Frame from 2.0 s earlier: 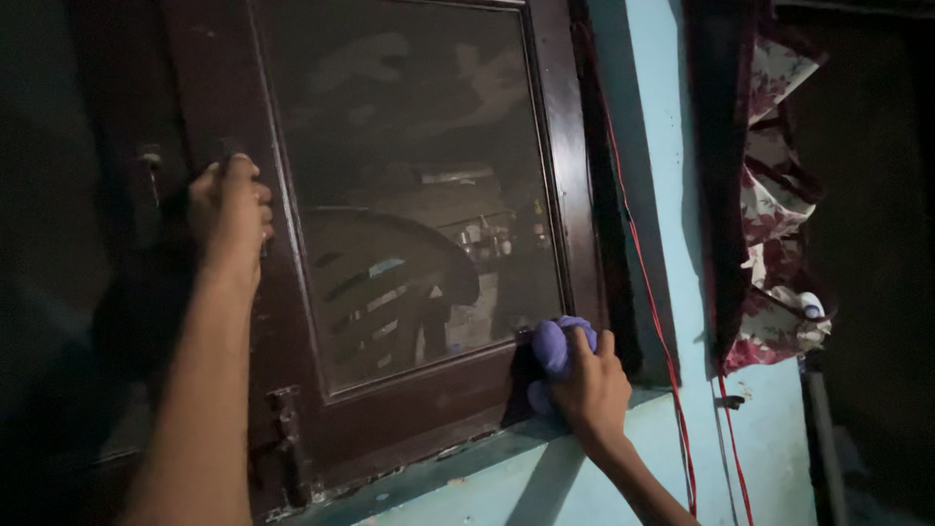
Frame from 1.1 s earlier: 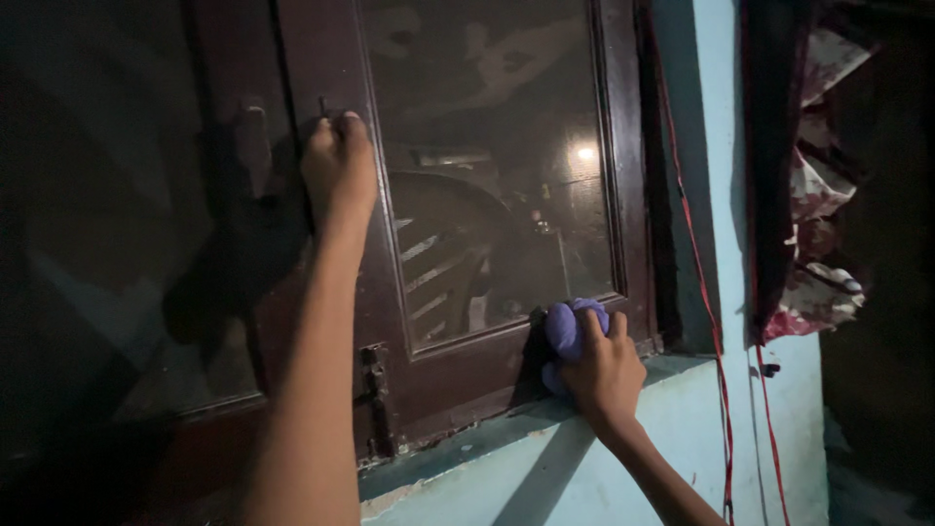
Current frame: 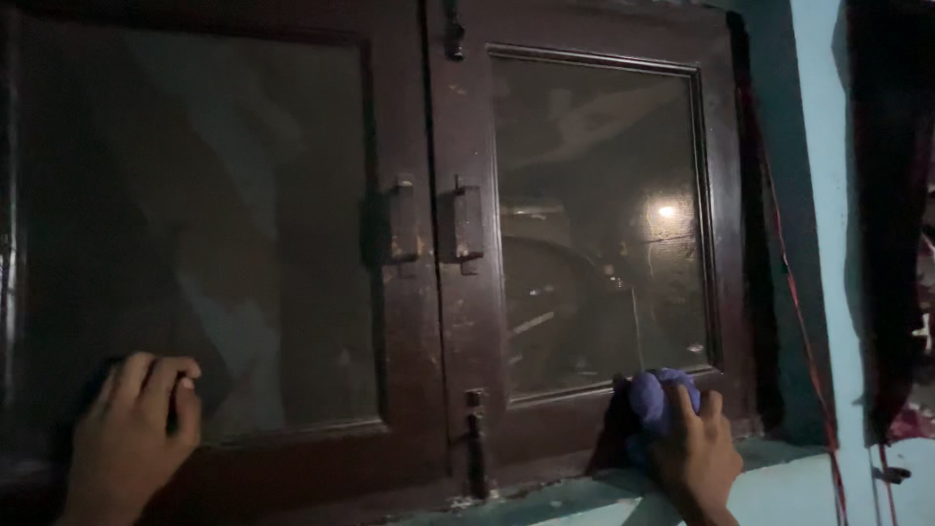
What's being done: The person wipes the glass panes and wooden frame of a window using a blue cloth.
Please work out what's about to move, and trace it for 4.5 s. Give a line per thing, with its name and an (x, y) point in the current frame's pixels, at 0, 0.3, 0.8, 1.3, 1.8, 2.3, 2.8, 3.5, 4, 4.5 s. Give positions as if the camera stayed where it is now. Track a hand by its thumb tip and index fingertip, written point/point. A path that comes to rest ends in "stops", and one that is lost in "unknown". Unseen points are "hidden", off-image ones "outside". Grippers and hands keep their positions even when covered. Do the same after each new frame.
blue-purple cloth: (657, 406) (561, 417) (519, 439) (516, 437) (509, 449) (441, 453) (450, 450) (457, 445) (363, 464) (120, 506)
left hand: (185, 391)/(184, 378) (196, 386)/(200, 376) (162, 421)/(178, 407) (119, 391)/(129, 382) (111, 384)/(124, 379) (16, 370)/(33, 357) outside outside outside outside
right hand: (640, 442)/(676, 384) (551, 436)/(587, 387) (500, 461)/(538, 409) (495, 470)/(533, 407) (498, 448)/(543, 400) (433, 470)/(459, 411) (436, 482)/(467, 416) (442, 466)/(477, 410) (352, 486)/(391, 412) outside/(113, 478)

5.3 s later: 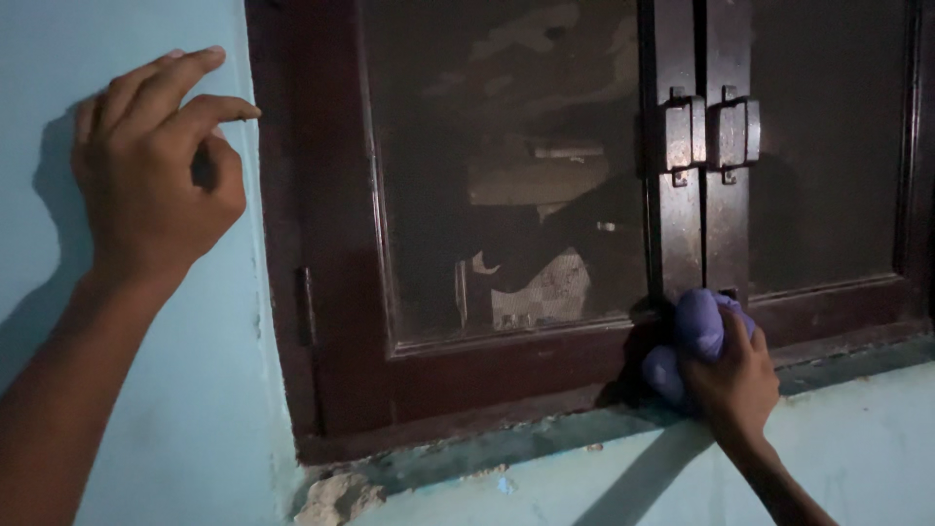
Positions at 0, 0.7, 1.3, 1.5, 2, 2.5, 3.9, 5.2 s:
blue-purple cloth: (697, 339) (677, 347) (393, 397) (497, 368) (624, 347) (527, 368) (602, 349) (619, 352)
left hand: (194, 137)/(235, 130) (198, 139)/(236, 136) (172, 135)/(237, 132) (172, 135)/(235, 131) (174, 137)/(234, 131) (180, 138)/(235, 132) (328, 220)/(349, 200) (349, 348)/(391, 328)
right hand: (682, 362)/(721, 307) (666, 374)/(704, 312) (385, 452)/(387, 372) (504, 408)/(505, 332) (625, 377)/(641, 316) (519, 404)/(520, 322) (597, 374)/(605, 307) (602, 376)/(633, 319)

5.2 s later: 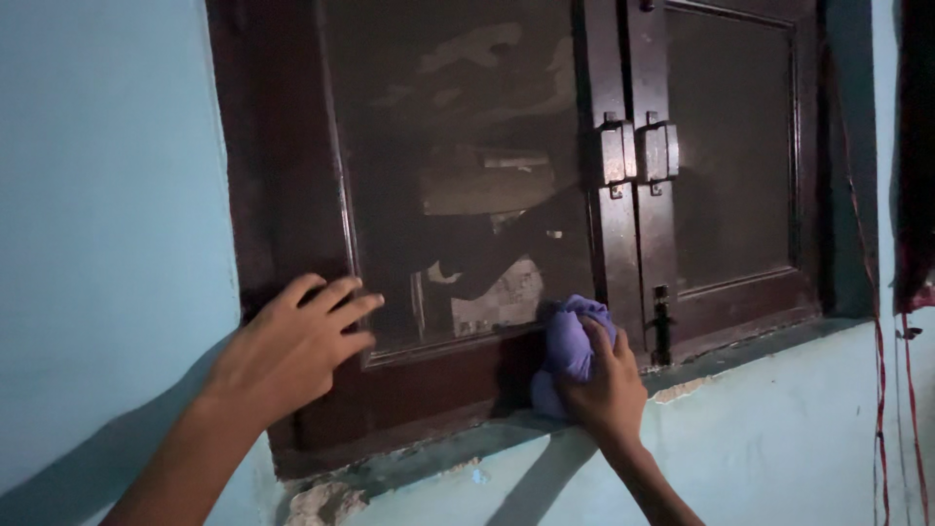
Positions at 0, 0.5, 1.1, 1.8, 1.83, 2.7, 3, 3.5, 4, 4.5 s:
blue-purple cloth: (573, 348) (573, 352) (574, 349) (573, 349) (574, 348) (633, 331) (631, 332) (465, 271) (405, 256) (403, 271)
left hand: (326, 361)/(365, 340) (336, 370)/(375, 357) (407, 390)/(413, 323) (363, 292)/(353, 257) (360, 290)/(350, 256) (352, 293)/(341, 258) (353, 292)/(342, 259) (363, 306)/(379, 260) (368, 311)/(375, 266) (379, 317)/(379, 285)
right hand: (559, 371)/(583, 318) (561, 378)/(589, 322) (562, 375)/(589, 321) (560, 369)/(585, 318) (560, 371)/(585, 318) (622, 339)/(653, 298) (620, 346)/(644, 304) (441, 289)/(478, 239) (382, 297)/(411, 237) (386, 315)/(403, 256)

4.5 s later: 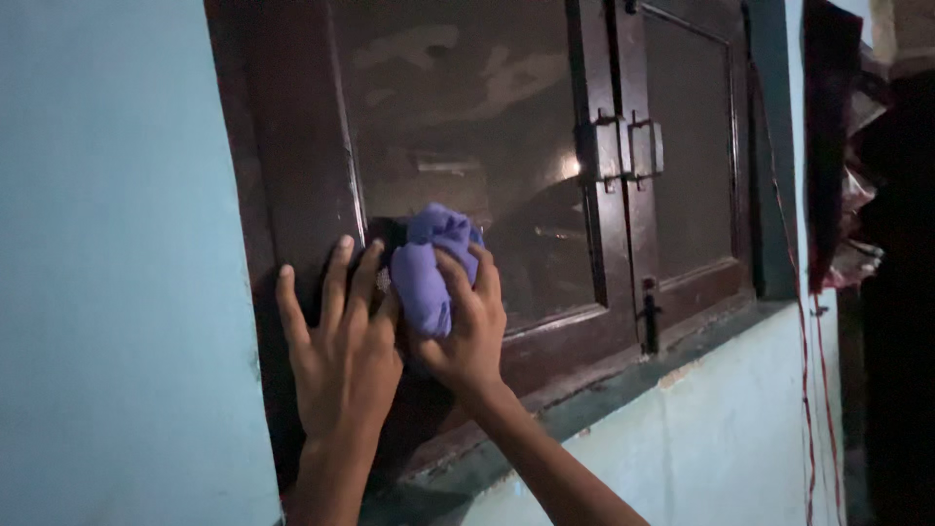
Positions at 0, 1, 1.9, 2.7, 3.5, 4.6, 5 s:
blue-purple cloth: (432, 269) (430, 296) (429, 300) (436, 135) (585, 220) (496, 237) (494, 266)
left hand: (398, 321)/(397, 286) (417, 331)/(380, 311) (301, 198)/(311, 192) (323, 166)/(350, 132) (292, 158)/(316, 131) (293, 179)/(299, 193) (287, 175)/(301, 183)
right hand: (413, 318)/(435, 251) (407, 349)/(429, 285) (424, 358)/(428, 288) (434, 192)/(435, 162) (589, 205)/(601, 190) (487, 293)/(485, 231) (484, 315)/(486, 263)

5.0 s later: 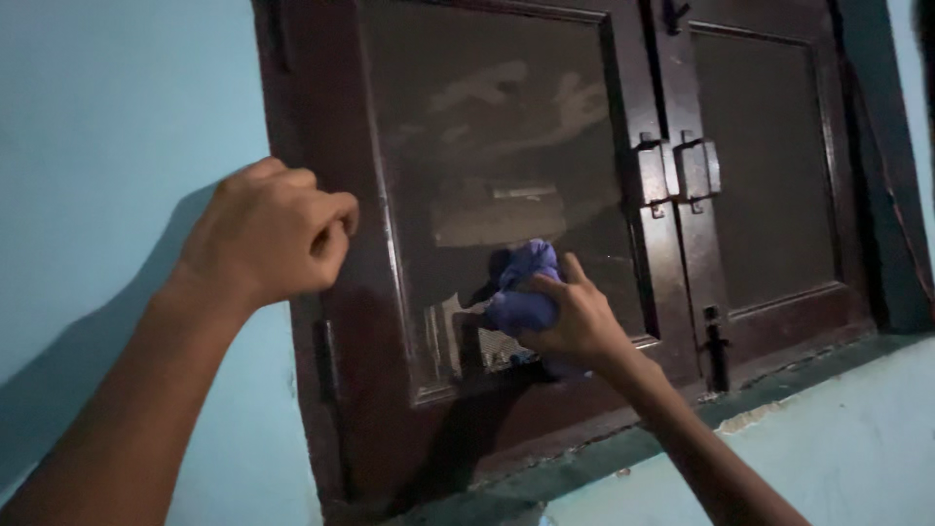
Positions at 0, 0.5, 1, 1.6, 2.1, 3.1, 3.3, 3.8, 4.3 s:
blue-purple cloth: (527, 294) (557, 283) (573, 308) (404, 275) (410, 304) (445, 338) (486, 336) (630, 307) (600, 335)
left hand: (323, 223)/(337, 228) (323, 215)/(332, 223) (325, 215)/(331, 221) (325, 213)/(332, 215) (322, 212)/(330, 218) (322, 216)/(322, 215) (320, 219)/(317, 220) (319, 210)/(321, 210) (317, 212)/(318, 217)
right hand: (517, 341)/(521, 290) (544, 317)/(545, 284) (561, 340)/(576, 293) (390, 317)/(408, 258) (396, 345)/(409, 289) (429, 387)/(436, 331) (489, 383)/(485, 325) (605, 331)/(623, 297) (589, 360)/(604, 317)

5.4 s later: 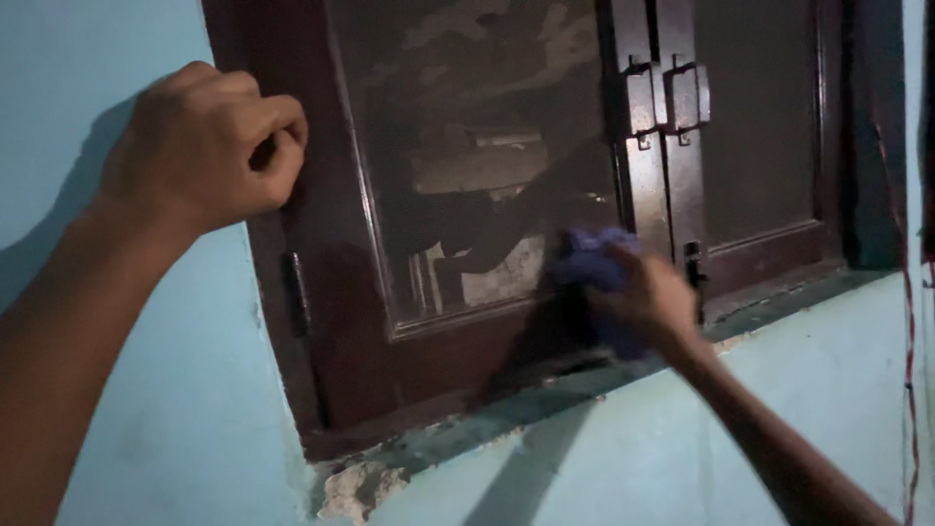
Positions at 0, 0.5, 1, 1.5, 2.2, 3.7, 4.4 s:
blue-purple cloth: (602, 278) (632, 304) (464, 340) (508, 319) (589, 327) (670, 317) (547, 228)
right hand: (590, 293)/(604, 245) (620, 291)/(627, 266) (439, 365)/(440, 322) (497, 324)/(506, 294) (559, 299)/(564, 288) (660, 293)/(679, 266) (528, 251)/(550, 225)

